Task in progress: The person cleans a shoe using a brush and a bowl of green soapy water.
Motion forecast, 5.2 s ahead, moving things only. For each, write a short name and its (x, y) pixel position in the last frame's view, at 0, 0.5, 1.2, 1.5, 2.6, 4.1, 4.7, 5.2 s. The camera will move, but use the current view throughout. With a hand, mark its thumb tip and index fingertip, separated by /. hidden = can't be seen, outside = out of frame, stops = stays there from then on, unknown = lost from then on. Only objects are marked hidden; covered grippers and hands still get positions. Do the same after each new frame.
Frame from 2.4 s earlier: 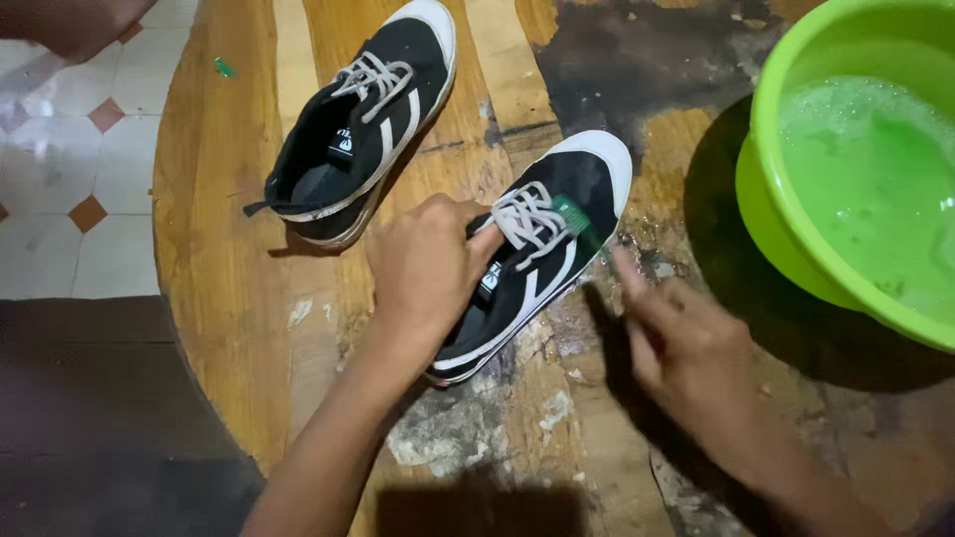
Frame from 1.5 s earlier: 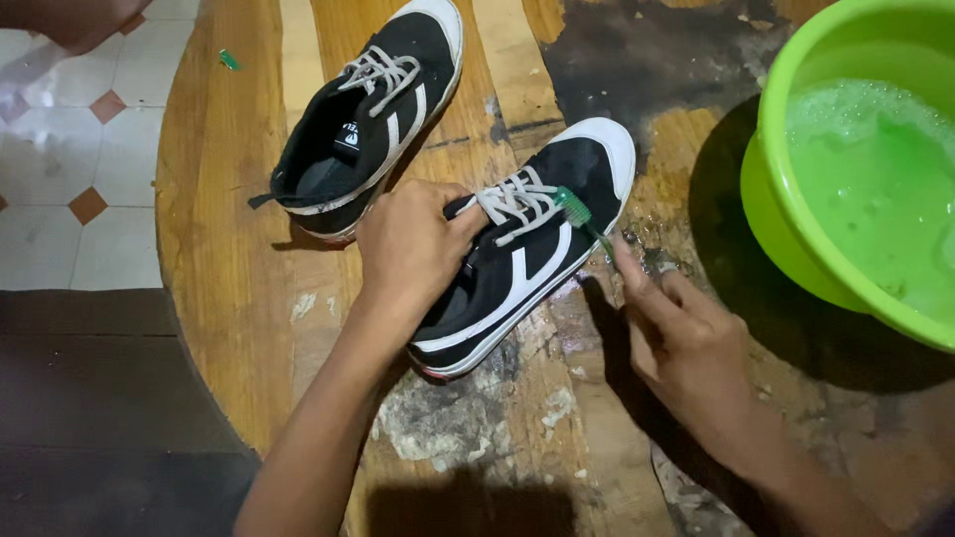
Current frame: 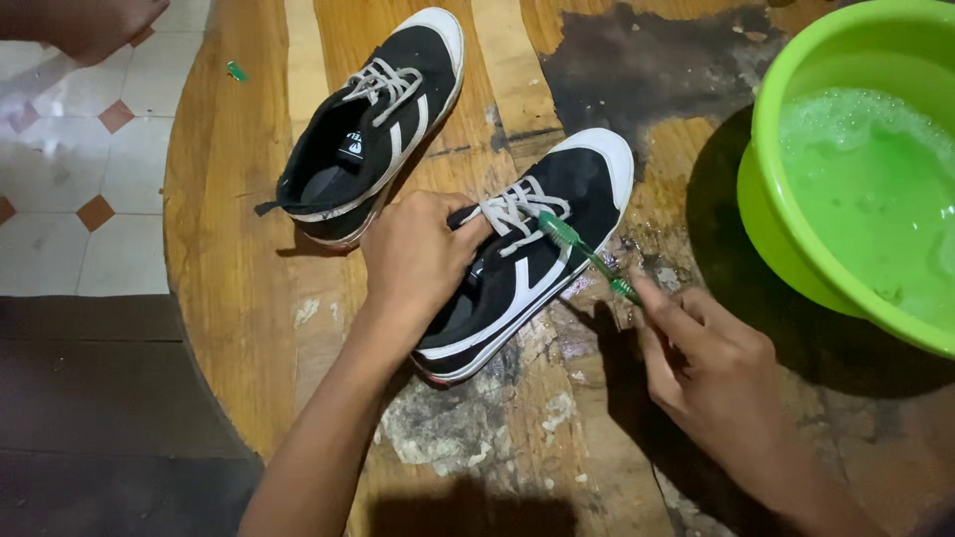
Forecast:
green toothbrush: (594, 260) (604, 258) (597, 260) (582, 269) (547, 299) (590, 273) (551, 309) (590, 274)
left hand: (504, 209)/(480, 237) (502, 209)/(481, 228) (497, 209)/(474, 241) (500, 211)/(480, 241) (471, 203)/(445, 237) (473, 204)/(449, 237) (465, 211)/(439, 240) (467, 212)/(446, 242)
right hand: (641, 323)/(631, 274) (651, 321)/(633, 282) (631, 329)/(624, 289) (625, 336)/(614, 301) (609, 357)/(588, 332) (635, 338)/(614, 302) (606, 360)/(592, 339) (638, 340)/(618, 299)

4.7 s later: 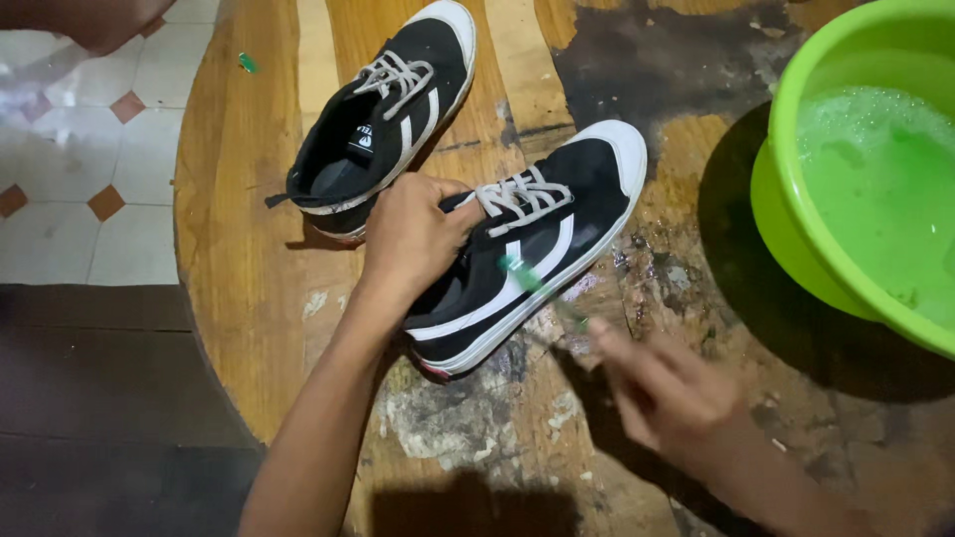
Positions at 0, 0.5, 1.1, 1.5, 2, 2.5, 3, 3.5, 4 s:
black and white sneaker: (527, 251) (527, 253) (528, 253) (529, 252) (533, 257) (535, 262) (566, 213) (561, 243) (555, 262)
green toothbrush: (561, 306) (602, 271) (569, 294) (584, 280) (607, 265) (661, 235) (645, 233) (651, 235) (597, 276)
left hand: (475, 206)/(450, 235) (478, 208)/(456, 237) (487, 199)/(468, 233) (481, 203)/(462, 234) (485, 218)/(496, 215) (491, 261)/(472, 241) (520, 208)/(513, 220) (525, 283)/(524, 281) (525, 312)/(533, 308)
right hand: (616, 359)/(602, 336) (649, 339)/(630, 297) (618, 353)/(613, 325) (640, 348)/(621, 308) (645, 328)/(633, 292) (689, 302)/(685, 252) (672, 286)/(665, 252) (678, 296)/(674, 260) (631, 346)/(619, 310)

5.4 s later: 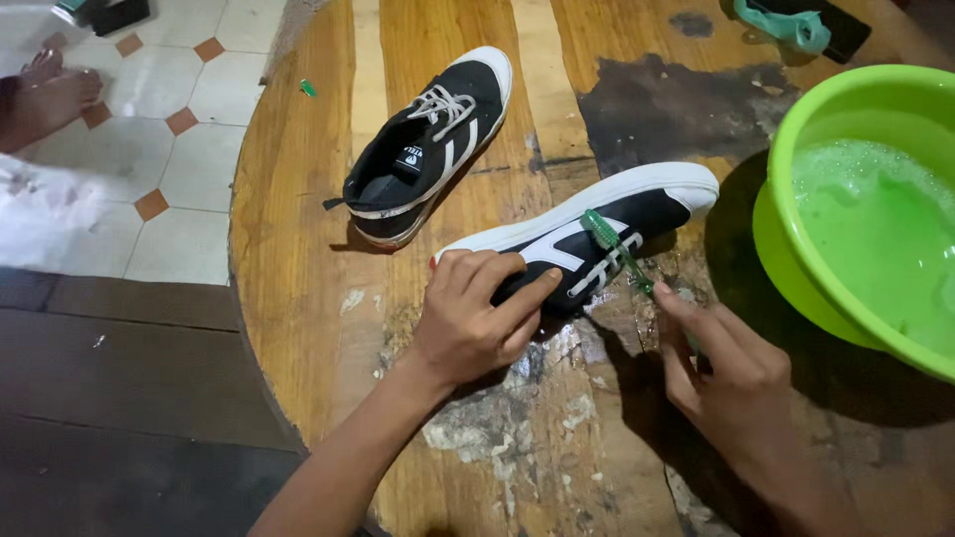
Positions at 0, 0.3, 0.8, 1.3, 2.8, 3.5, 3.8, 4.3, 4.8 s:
green toothbrush: (633, 265) (631, 264) (652, 260) (623, 269) (654, 250) (662, 247) (654, 255) (616, 280) (668, 247)
left hand: (539, 300)/(553, 275) (513, 309)/(511, 230) (536, 295)/(550, 271) (532, 302)/(554, 290) (537, 303)/(555, 294) stops
right hand: (666, 318)/(654, 293) (664, 315)/(652, 290) (676, 320)/(669, 289) (660, 341)/(641, 297) (681, 313)/(674, 276) (688, 307)/(685, 271) (677, 318)/(675, 281) (654, 343)/(637, 302) (692, 307)/(685, 270)

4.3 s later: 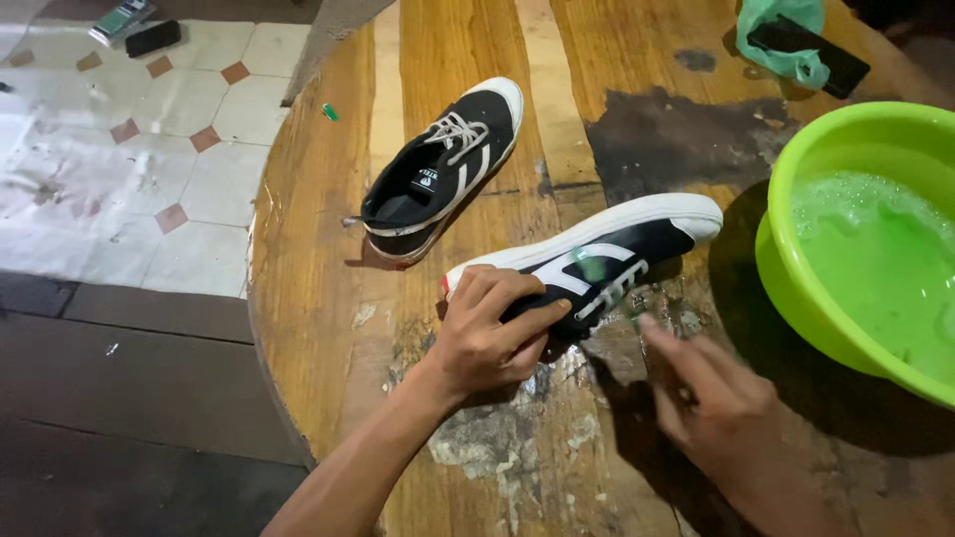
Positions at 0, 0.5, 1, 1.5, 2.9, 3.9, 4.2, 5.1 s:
green toothbrush: (622, 301) (673, 271) (683, 264) (739, 251) (673, 259) (665, 262) (662, 263) (659, 256)
left hand: (544, 313)/(562, 308) (549, 314)/(563, 307) (548, 316)/(562, 312) (548, 316)/(562, 309) (507, 276)/(524, 265) stops
right hand: (660, 363)/(643, 322) (696, 330)/(689, 293) (706, 322)/(697, 288) (742, 313)/(754, 275) (684, 331)/(685, 292) (676, 328)/(670, 291) (681, 320)/(669, 281) (675, 315)/(669, 281)

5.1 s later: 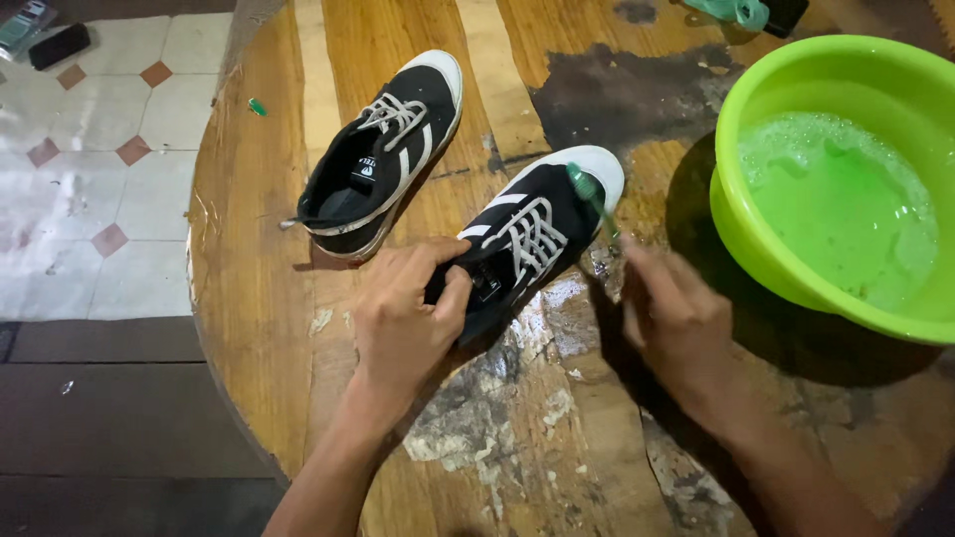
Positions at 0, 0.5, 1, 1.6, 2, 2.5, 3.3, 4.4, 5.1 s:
black and white sneaker: (524, 240) (531, 246) (538, 254) (534, 267) (542, 274) (551, 294) (558, 299) (554, 299) (549, 286)
green toothbrush: (609, 222) (612, 218) (615, 223) (631, 245) (565, 319) (562, 297) (553, 320) (569, 304) (596, 296)
left hand: (449, 266)/(467, 249) (466, 275)/(486, 266) (473, 285)/(494, 279) (489, 303)/(490, 299) (520, 336)/(520, 323) (551, 353)/(542, 351) (550, 361)/(553, 354) (559, 360)/(542, 358) (539, 346)/(543, 336)
right hand: (632, 280)/(621, 247) (640, 273)/(624, 243) (647, 286)/(634, 252) (656, 316)/(643, 269) (609, 385)/(588, 352) (614, 358)/(594, 319) (606, 379)/(576, 348) (609, 357)/(593, 329) (633, 371)/(623, 333)

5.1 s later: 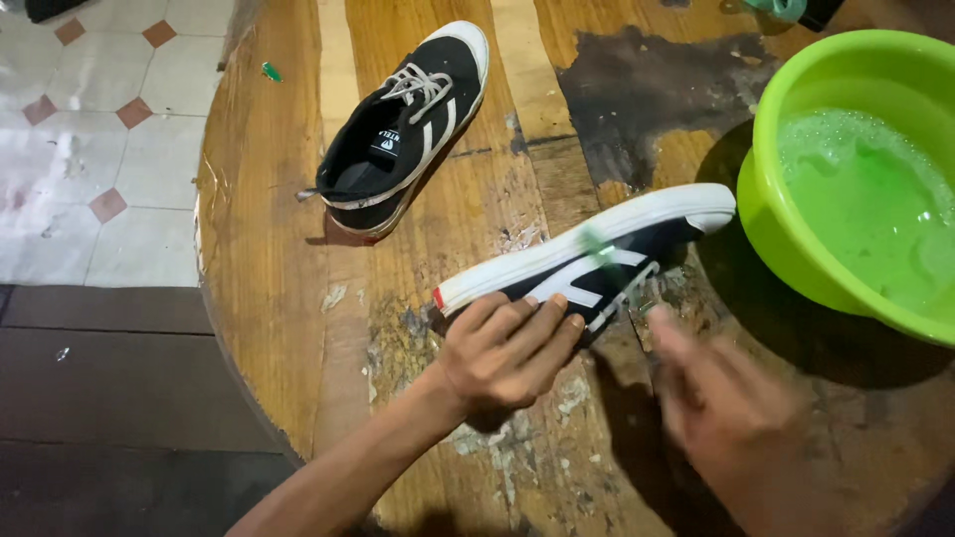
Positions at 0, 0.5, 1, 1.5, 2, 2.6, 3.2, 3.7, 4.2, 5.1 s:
black and white sneaker: (585, 268) (586, 249) (587, 239) (586, 236) (598, 227) (552, 230) (544, 215) (562, 241) (555, 236) (541, 237)
green toothbrush: (627, 282) (666, 266) (630, 273) (690, 234) (676, 241) (897, 214) (908, 197) outside (869, 210) (691, 207)
left hand: (572, 329)/(575, 319) (556, 298)/(579, 298) (557, 289)/(568, 282) (555, 279)/(569, 273) (549, 264)/(564, 247) (487, 209)/(500, 189) (533, 253)/(528, 254) (527, 210)/(537, 213) (524, 209)/(509, 228) (509, 210)/(488, 226)
right hand: (659, 360)/(655, 321) (694, 330)/(691, 290) (666, 338)/(658, 305) (709, 297)/(712, 263) (701, 308)/(699, 266) (930, 238)/(918, 218) (945, 224)/(933, 217) outside (887, 286)/(880, 247) (721, 274)/(707, 228)

